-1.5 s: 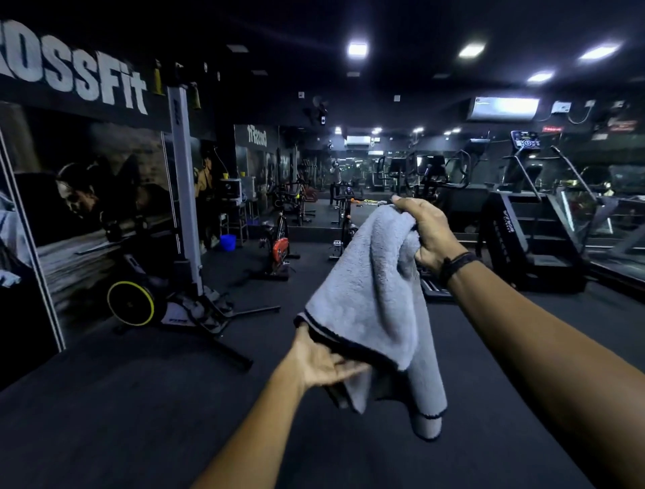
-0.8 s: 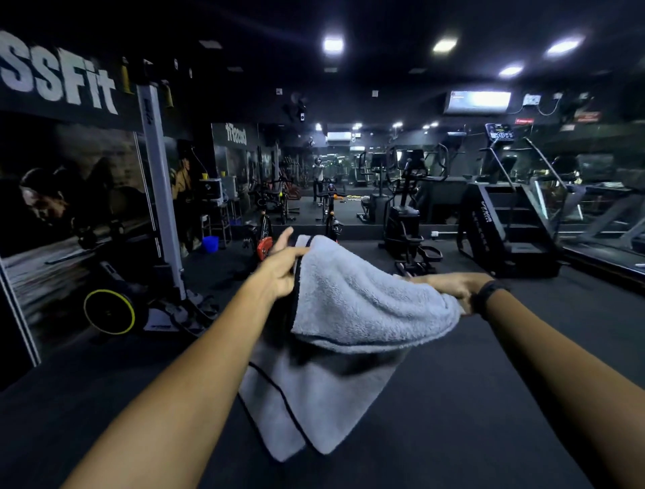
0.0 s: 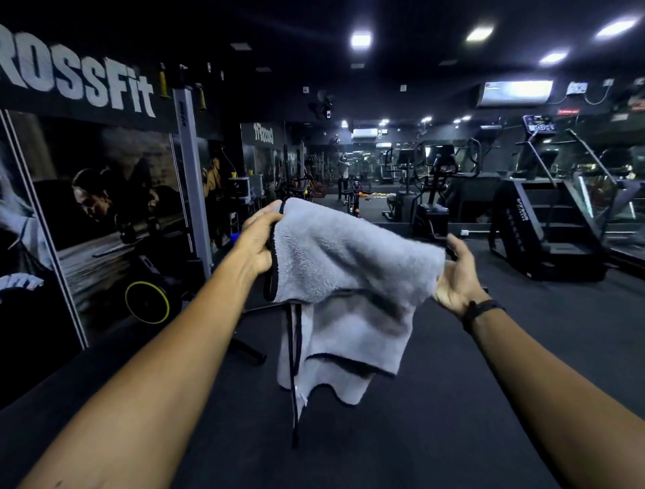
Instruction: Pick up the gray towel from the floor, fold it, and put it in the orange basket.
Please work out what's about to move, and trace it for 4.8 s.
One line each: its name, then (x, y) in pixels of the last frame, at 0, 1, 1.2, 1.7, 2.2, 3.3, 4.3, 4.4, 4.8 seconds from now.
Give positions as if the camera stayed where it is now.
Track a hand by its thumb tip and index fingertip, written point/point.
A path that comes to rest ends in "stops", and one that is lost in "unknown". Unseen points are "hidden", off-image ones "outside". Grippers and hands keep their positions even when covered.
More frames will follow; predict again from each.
gray towel with black trim: (348, 292) (367, 327) (368, 306) (350, 319) (339, 312) (360, 332) (410, 309) (427, 314) (579, 392)
left hand: (288, 222)/(289, 206) (316, 290)/(321, 278) (297, 261)/(296, 245) (286, 262)/(286, 235) (280, 263)/(272, 251) (359, 252)/(345, 252) (322, 275)/(298, 247) (330, 281)/(307, 252) (447, 318)/(419, 279)
right hand: (433, 235)/(402, 253) (408, 232)/(399, 224) (433, 242)/(423, 223) (404, 252)/(403, 254) (407, 277)/(419, 273) (346, 235)/(352, 250) (394, 272)/(418, 254) (406, 275)/(432, 257) (542, 331)/(587, 318)

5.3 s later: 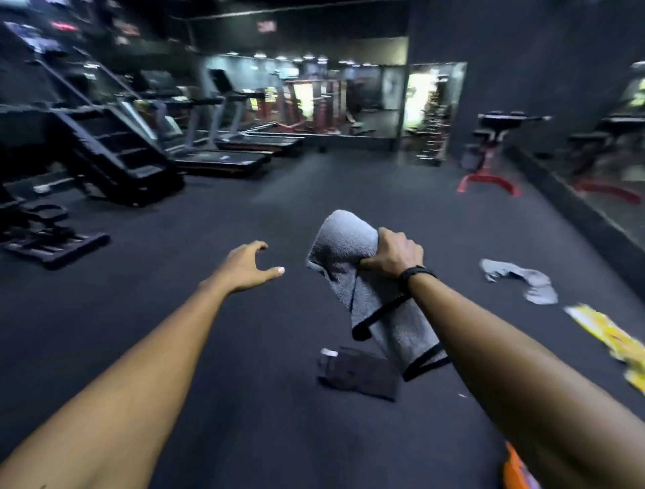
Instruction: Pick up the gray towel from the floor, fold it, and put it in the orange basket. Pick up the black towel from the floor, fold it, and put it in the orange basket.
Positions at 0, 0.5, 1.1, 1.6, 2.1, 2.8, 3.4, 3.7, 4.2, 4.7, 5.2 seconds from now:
gray towel with black trim: (373, 292) outside outside (637, 451) (579, 473) (557, 482) (588, 449) (588, 449) hidden hidden hidden
left hand: (291, 270)/(273, 248) (524, 307)/(497, 284) (626, 362)/(596, 339) (581, 411)/(570, 392) (562, 463)/(550, 437) outside/(535, 457) (585, 378)/(555, 354) (582, 259)/(547, 243) (523, 199)/(473, 187) (451, 264)/(395, 252) (380, 277)/(344, 274)
right hand: (369, 264)/(386, 250) outside outside (630, 438)/(627, 423) (562, 461)/(553, 447) outside/(567, 467) (609, 382)/(609, 372) (618, 258)/(613, 250) (548, 186)/(532, 168) (477, 229)/(462, 208) (413, 257)/(408, 244)

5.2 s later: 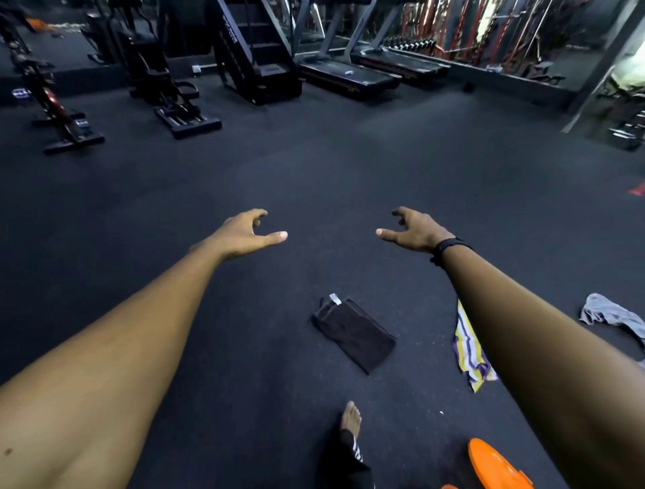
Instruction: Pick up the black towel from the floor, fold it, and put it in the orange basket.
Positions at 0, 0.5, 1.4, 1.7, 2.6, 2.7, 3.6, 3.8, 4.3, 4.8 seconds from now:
black towel with white tag: (355, 334) (355, 334) (356, 331) (344, 319) (326, 98) (320, 76) (267, 45) (264, 47) (252, 50) (248, 59)
left hand: (289, 230)/(268, 211) (308, 221)/(297, 217) (300, 309)/(295, 305) (300, 292)/(295, 289) (310, 89)/(291, 86) (314, 58)/(295, 60) outside/(206, 15) outside outside outside
right hand: (372, 229)/(392, 213) (348, 229)/(356, 223) (328, 317)/(329, 312) (329, 294)/(330, 291) (327, 43)/(336, 39) (318, 11)/(327, 9) outside outside outside outside

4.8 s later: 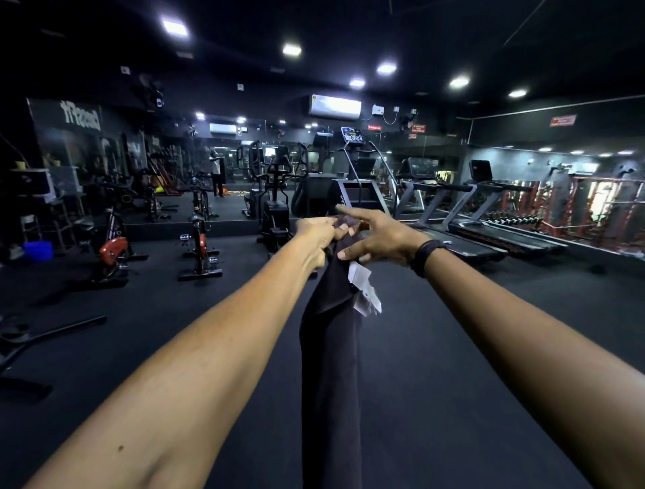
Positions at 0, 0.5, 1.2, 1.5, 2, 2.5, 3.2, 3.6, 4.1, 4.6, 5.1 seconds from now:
black towel with white tag: (333, 353) (338, 359) (338, 361) (326, 345) (308, 335) (304, 310) (322, 320) (310, 323) (286, 322) (306, 324) (293, 317)
left hand: (345, 233)/(351, 223) (323, 235)/(327, 225) (338, 248)/(342, 232) (327, 221)/(338, 208) (270, 201)/(264, 210) (256, 161)/(251, 166) (288, 250)/(309, 278) (296, 215)/(302, 216) (258, 228)/(258, 210) (250, 229)/(241, 224) (256, 233)/(252, 227)
right hand: (343, 259)/(340, 213) (374, 237)/(373, 248) (351, 219)/(358, 229) (348, 263)/(356, 256) (367, 217)/(378, 204) (332, 244)/(334, 253) (364, 172)/(343, 178) (342, 224)/(373, 202) (334, 262)/(340, 239) (350, 218)/(350, 203) (355, 226)/(355, 229)

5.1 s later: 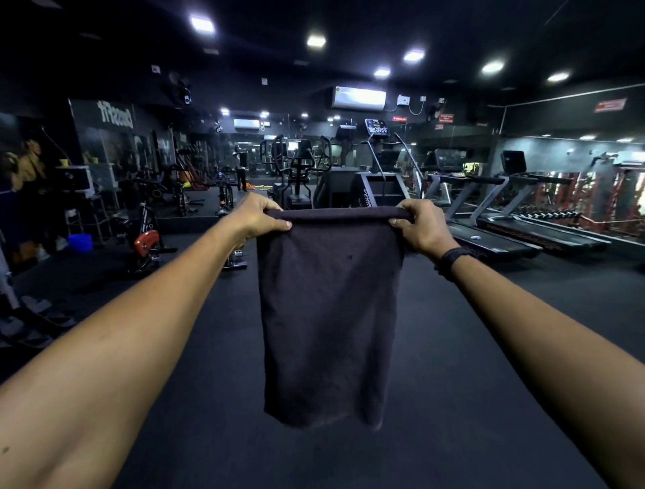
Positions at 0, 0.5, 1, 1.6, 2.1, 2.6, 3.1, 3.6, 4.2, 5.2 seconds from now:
black towel with white tag: (330, 313) (338, 298) (310, 311) (340, 274) (342, 278) (330, 277) (320, 287) (333, 279) (477, 355) hidden
left hand: (293, 227)/(288, 222) (286, 196)/(284, 195) (228, 193)/(233, 188) (248, 220)/(274, 251) (296, 226)/(308, 228) (292, 221)/(266, 213) (287, 233)/(284, 226) (274, 244)/(265, 246) (401, 284)/(388, 261) unknown
right hand: (394, 221)/(394, 224) (392, 196)/(389, 201) (351, 271)/(341, 256) (347, 182)/(342, 177) (376, 194)/(367, 196) (369, 229)/(399, 198) (370, 260)/(365, 229) (359, 221)/(361, 210) (479, 281)/(498, 277) unknown

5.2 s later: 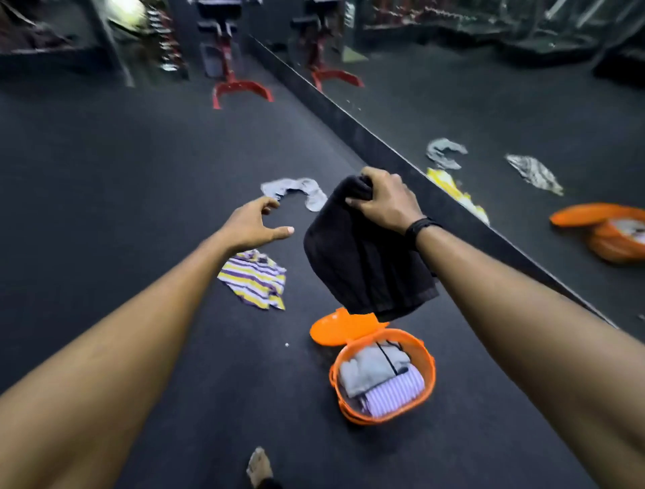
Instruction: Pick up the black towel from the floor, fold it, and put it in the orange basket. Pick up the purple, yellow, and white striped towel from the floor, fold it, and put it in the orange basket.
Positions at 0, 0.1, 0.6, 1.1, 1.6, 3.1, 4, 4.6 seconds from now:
black towel with white tag: (368, 254) (385, 270) (416, 304) (377, 370) (365, 381) hidden (354, 348) (354, 348)
left hand: (293, 232)/(278, 209) (321, 247)/(308, 224) (362, 280)/(358, 263) (362, 343)/(360, 330) (360, 399)/(358, 359) (326, 104)/(299, 85) (118, 147)/(102, 138) (183, 172)/(175, 170)
right hand: (349, 199)/(363, 193) (372, 220)/(386, 214) (415, 279)/(427, 275) (378, 346)/(380, 340) (369, 405)/(371, 367) (381, 99)/(394, 85) (188, 132)/(207, 119) (230, 177)/(244, 174)

